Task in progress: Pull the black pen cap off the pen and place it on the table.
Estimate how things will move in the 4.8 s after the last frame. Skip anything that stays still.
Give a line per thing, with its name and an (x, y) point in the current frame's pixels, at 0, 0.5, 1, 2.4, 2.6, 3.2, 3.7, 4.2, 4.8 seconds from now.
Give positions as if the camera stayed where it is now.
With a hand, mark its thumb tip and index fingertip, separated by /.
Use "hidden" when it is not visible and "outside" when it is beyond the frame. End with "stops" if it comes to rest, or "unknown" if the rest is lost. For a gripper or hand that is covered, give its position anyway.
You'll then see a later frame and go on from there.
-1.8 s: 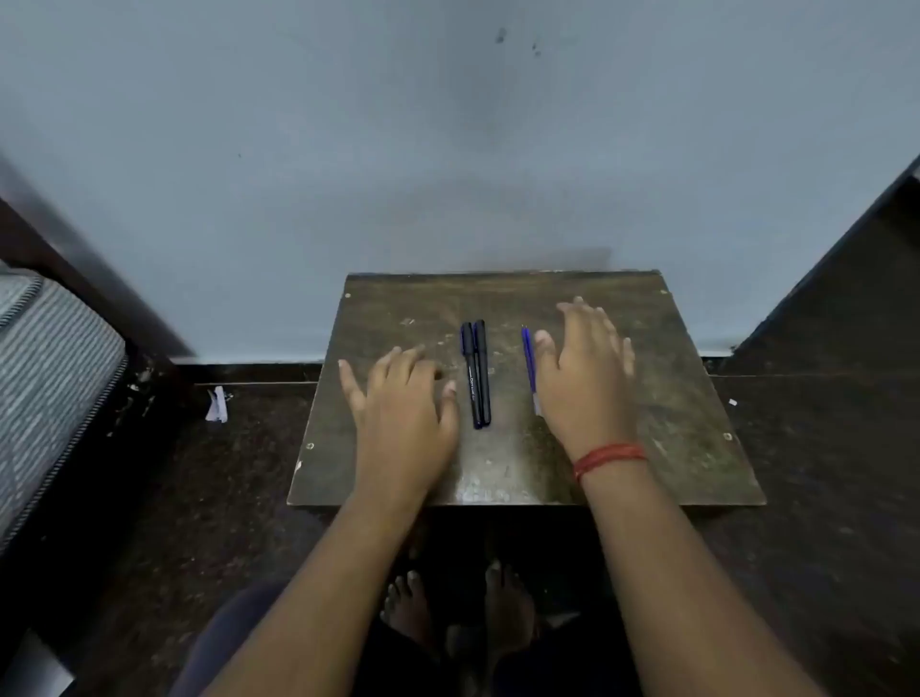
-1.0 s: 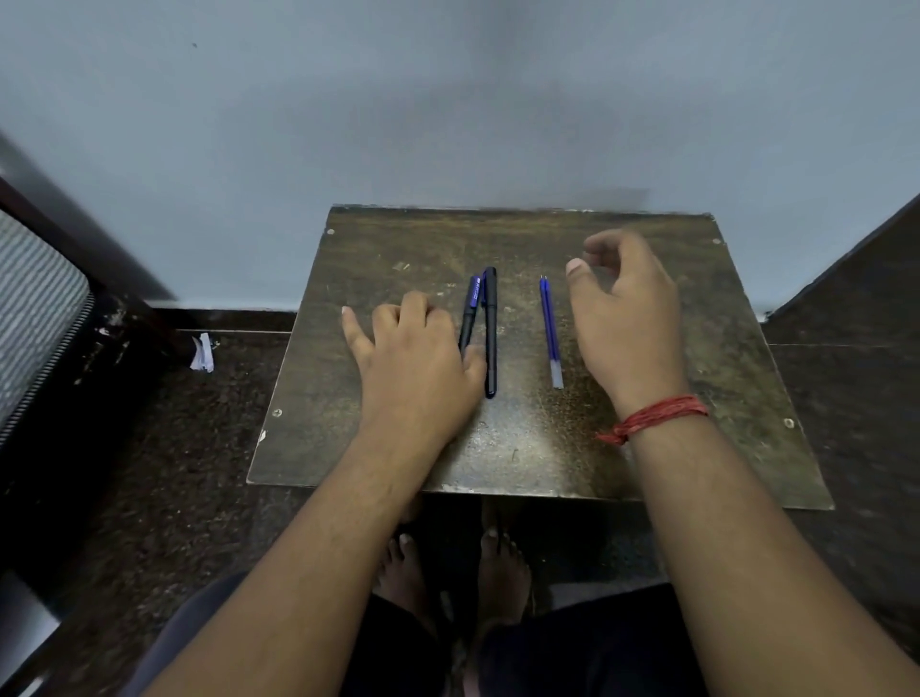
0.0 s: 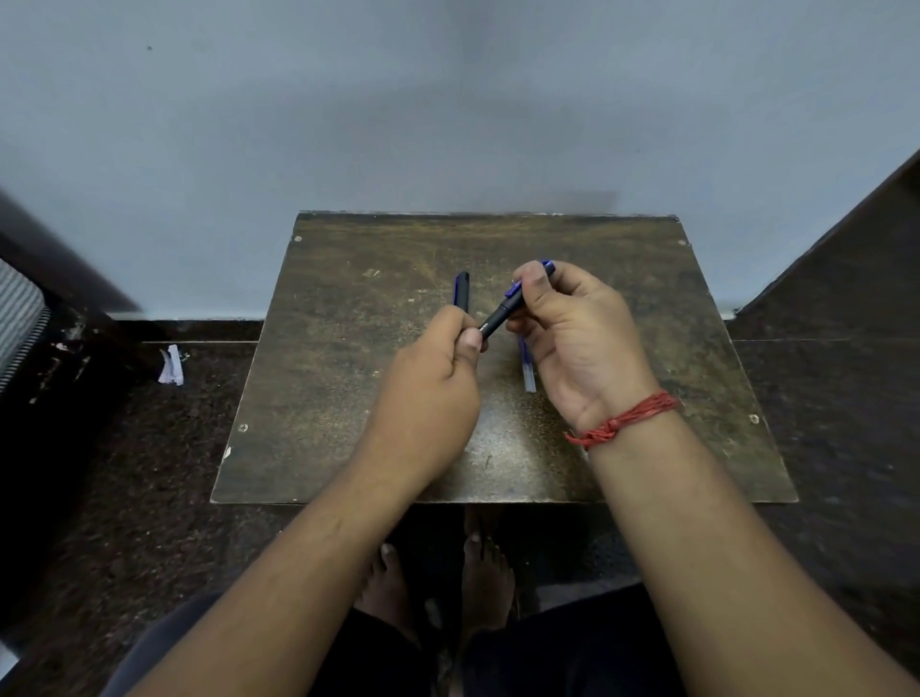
black pen barrel: (486, 329) (446, 307) (446, 311) (476, 325) stops
black pen cap: (523, 289) (581, 285) (554, 325) stops
black pen grip with blue tip: hidden (465, 265) (466, 268) (503, 286) stops
left hand: (473, 328)/(483, 352) (427, 315)/(445, 335) (430, 315)/(449, 336) (456, 322)/(470, 349) stops
right hand: (521, 272)/(519, 280) (574, 281)/(568, 296) (577, 267)/(582, 284) (510, 282)/(509, 254) (503, 278)/(512, 280) (496, 278)/(501, 283) (490, 276)/(503, 283) (497, 275)/(506, 278) (501, 279)/(506, 279)

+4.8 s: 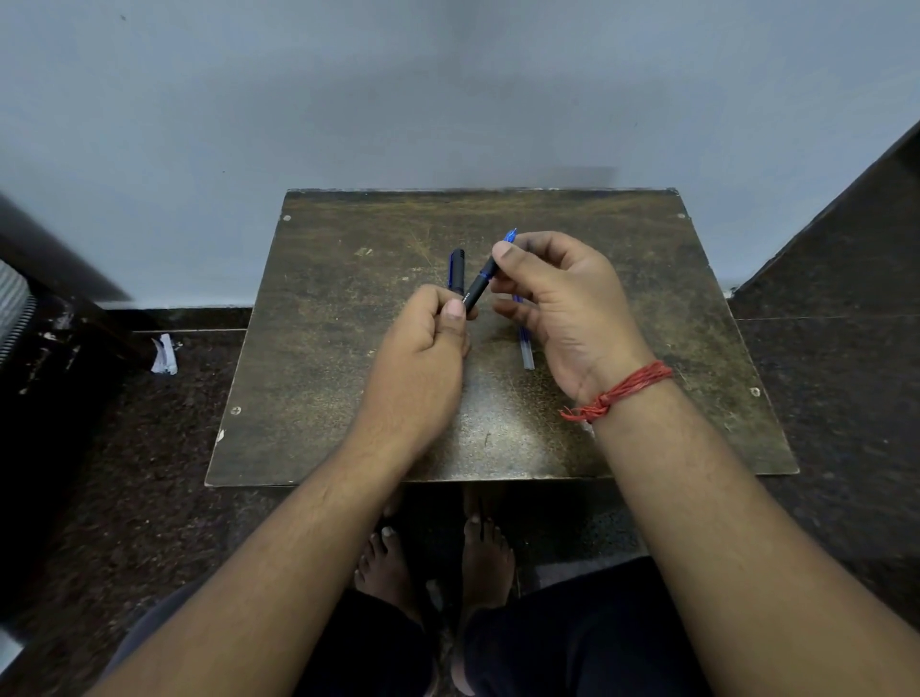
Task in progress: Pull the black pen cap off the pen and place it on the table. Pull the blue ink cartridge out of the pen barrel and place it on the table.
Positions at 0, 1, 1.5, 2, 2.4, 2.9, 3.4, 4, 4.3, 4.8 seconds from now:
black pen grip with blue tip: (497, 256) (500, 257) (503, 257) (547, 226) (605, 207) (580, 273) (579, 276) (579, 283) (578, 286) (578, 294)
blue ink cartridge: hidden hidden hidden (510, 266) (513, 258) (505, 255) (504, 253) (496, 264) (502, 257) (613, 231)
right hand: (497, 253)/(502, 253) (493, 252)/(501, 254) (495, 249)/(503, 255) (551, 231)/(543, 216) (608, 204)/(608, 199) (575, 273)/(575, 273) (573, 272)/(577, 277) (498, 245)/(504, 264) (489, 262)/(496, 275) (649, 209)/(650, 224)

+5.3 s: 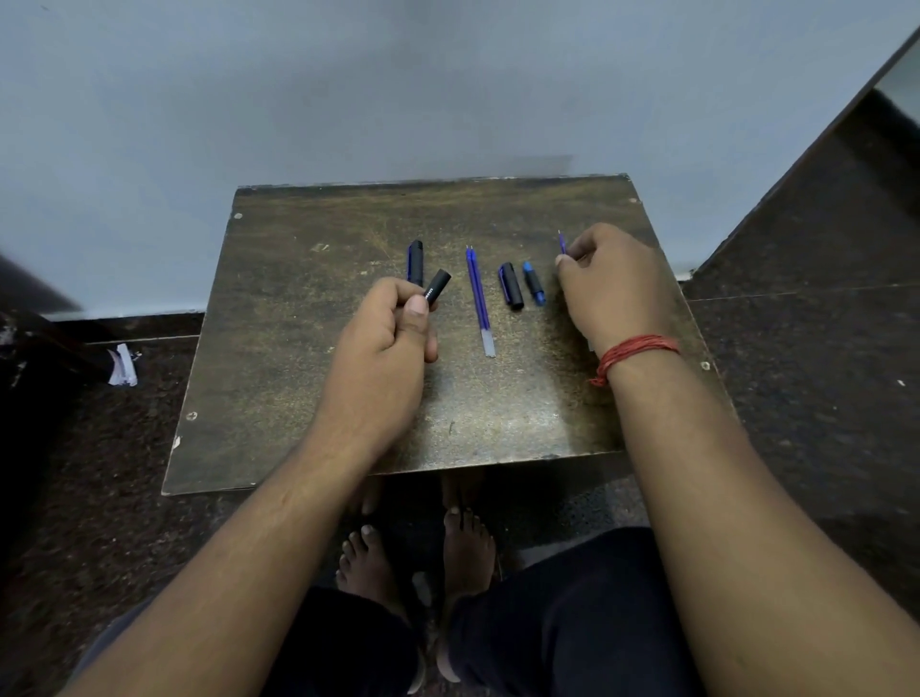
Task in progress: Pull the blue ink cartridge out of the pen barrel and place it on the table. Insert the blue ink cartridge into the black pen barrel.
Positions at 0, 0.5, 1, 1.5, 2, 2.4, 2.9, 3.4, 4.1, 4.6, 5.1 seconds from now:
black pen barrel: (434, 289) (434, 289) (432, 284) (432, 284) (430, 283) (428, 282) (413, 274) (414, 271) (428, 285) stops
blue ink cartridge: (479, 302) (479, 302) (479, 302) (479, 302) (466, 300) (452, 295) (428, 275) (461, 234) (492, 225) (454, 232) (443, 249)
left hand: (416, 294)/(434, 318) (416, 293)/(434, 317) (414, 290)/(433, 313) (416, 289)/(434, 310) (414, 288)/(432, 309) (413, 288)/(431, 309) (398, 284)/(420, 294) (396, 283)/(415, 288) (414, 294)/(430, 302) stops
right hand: (568, 250)/(571, 254) (563, 257)/(568, 257) (517, 245)/(519, 253) (489, 288)/(492, 291) (495, 290)/(495, 290) (493, 303)/(493, 311) (443, 285)/(475, 306) (471, 252)/(475, 236) (486, 233)/(490, 225) (451, 245)/(450, 245) (451, 244)/(449, 259)

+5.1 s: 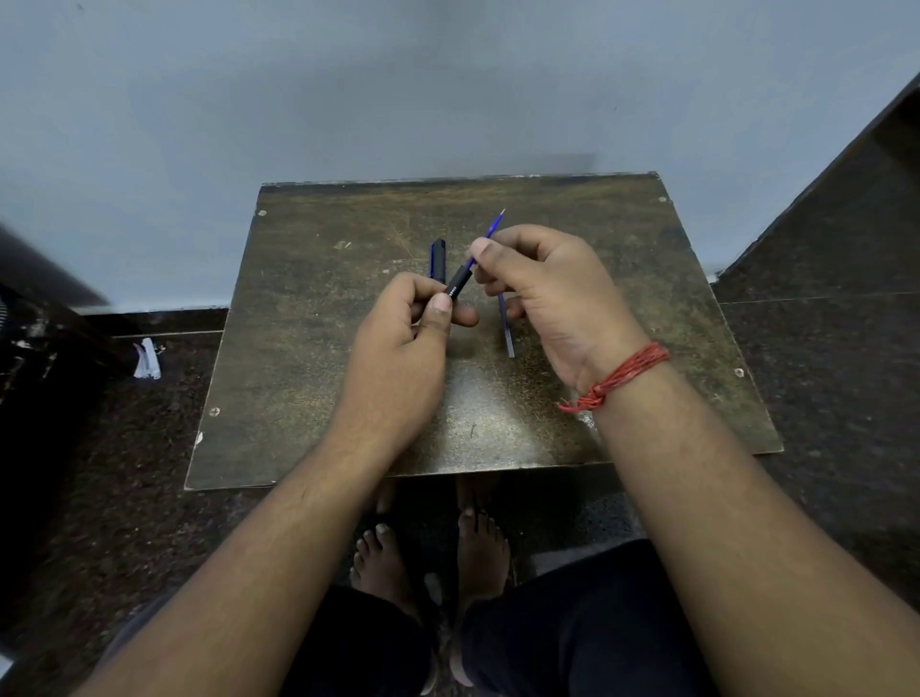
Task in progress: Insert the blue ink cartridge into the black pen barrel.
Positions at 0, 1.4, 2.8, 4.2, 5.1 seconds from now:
black pen grip with blue tip: (558, 274) (558, 274) (547, 209) (535, 226) (491, 254)
blue ink cartridge: (482, 247) (469, 247) (495, 256) (497, 264) hidden
right hand: (477, 243)/(475, 258) (589, 239)/(581, 242) (541, 217)/(545, 207) (532, 242)/(522, 223) (479, 268)/(480, 268)

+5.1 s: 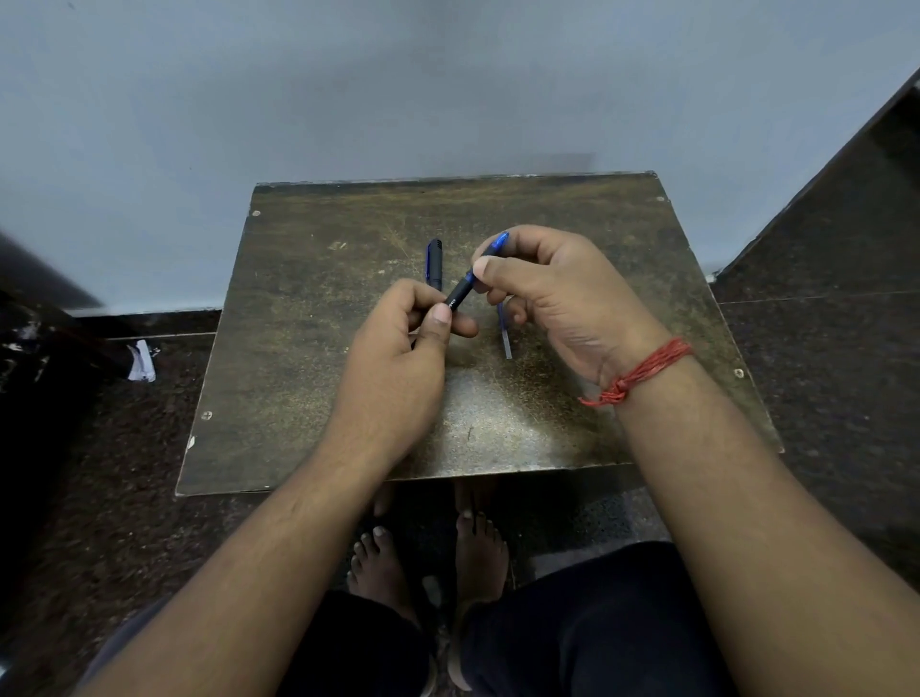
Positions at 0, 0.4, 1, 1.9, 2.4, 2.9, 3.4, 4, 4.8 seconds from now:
black pen barrel: (457, 295) (457, 292) (458, 290) (460, 291) (460, 292) (459, 292) (459, 293) (455, 290) (429, 281)
black pen grip with blue tip: (487, 254) (483, 256) (485, 254) (484, 258) (484, 261) (486, 255) (485, 258) (485, 255) (454, 244)
left hand: (440, 305)/(457, 314) (441, 300)/(459, 309) (439, 298)/(457, 309) (442, 299)/(460, 309) (445, 300)/(463, 311) (443, 300)/(462, 310) (443, 297)/(465, 312) (443, 301)/(454, 309) (416, 290)/(427, 299)
right hand: (475, 268)/(476, 268) (493, 239)/(490, 237) (496, 247)/(486, 233) (488, 237)/(501, 244) (484, 238)/(502, 247) (479, 248)/(496, 252) (484, 247)/(498, 249) (489, 247)/(487, 249) (528, 287)/(542, 270)

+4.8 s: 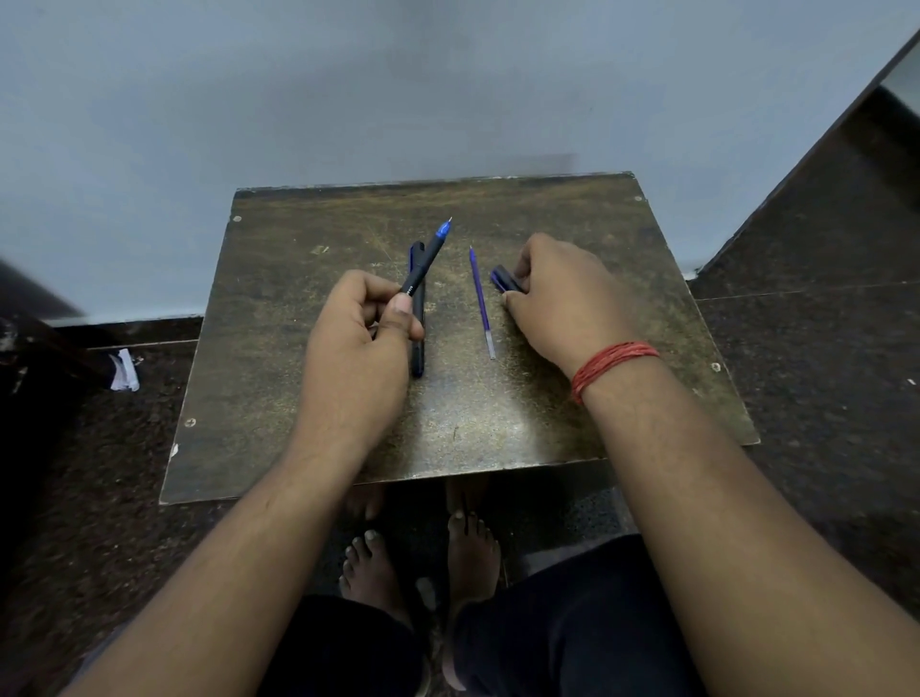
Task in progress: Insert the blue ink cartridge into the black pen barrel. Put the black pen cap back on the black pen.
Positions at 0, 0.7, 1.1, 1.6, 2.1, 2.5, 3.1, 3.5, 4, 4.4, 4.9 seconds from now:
black pen barrel: (411, 283) (437, 295) (443, 297) (439, 298) (419, 294) (421, 267) (501, 328) (542, 359) (541, 359) (540, 360) hidden
black pen cap: (506, 282) (526, 215) (522, 221) (473, 253) (443, 249) (440, 225) (520, 258) (525, 262) hidden hidden hidden
black pen grip with blue tip: (434, 246) (464, 257) (471, 262) hidden hidden hidden hidden hidden hidden hidden hidden
black pen with blue clip: (418, 308) (418, 308) (418, 308) (418, 308) (418, 308) (418, 308) (418, 308) (418, 308) (422, 303) (451, 271) (438, 290)
left hand: (398, 292)/(409, 301) (423, 304)/(432, 314) (429, 307)/(438, 319) (427, 307)/(437, 317) (406, 307)/(417, 314) (408, 297)/(413, 297) (399, 302)/(402, 309) (423, 316)/(409, 314) (426, 320)/(404, 337) (442, 305)/(425, 323) (436, 303)/(440, 314)
right hand: (510, 287)/(524, 270) (525, 220)/(527, 203) (522, 226)/(514, 198) (478, 249)/(462, 231) (450, 239)/(433, 227) (411, 265)/(409, 271) (523, 266)/(539, 249) (521, 271)/(545, 260) (481, 258)/(499, 245) (493, 212)/(501, 224) (444, 253)/(444, 261)

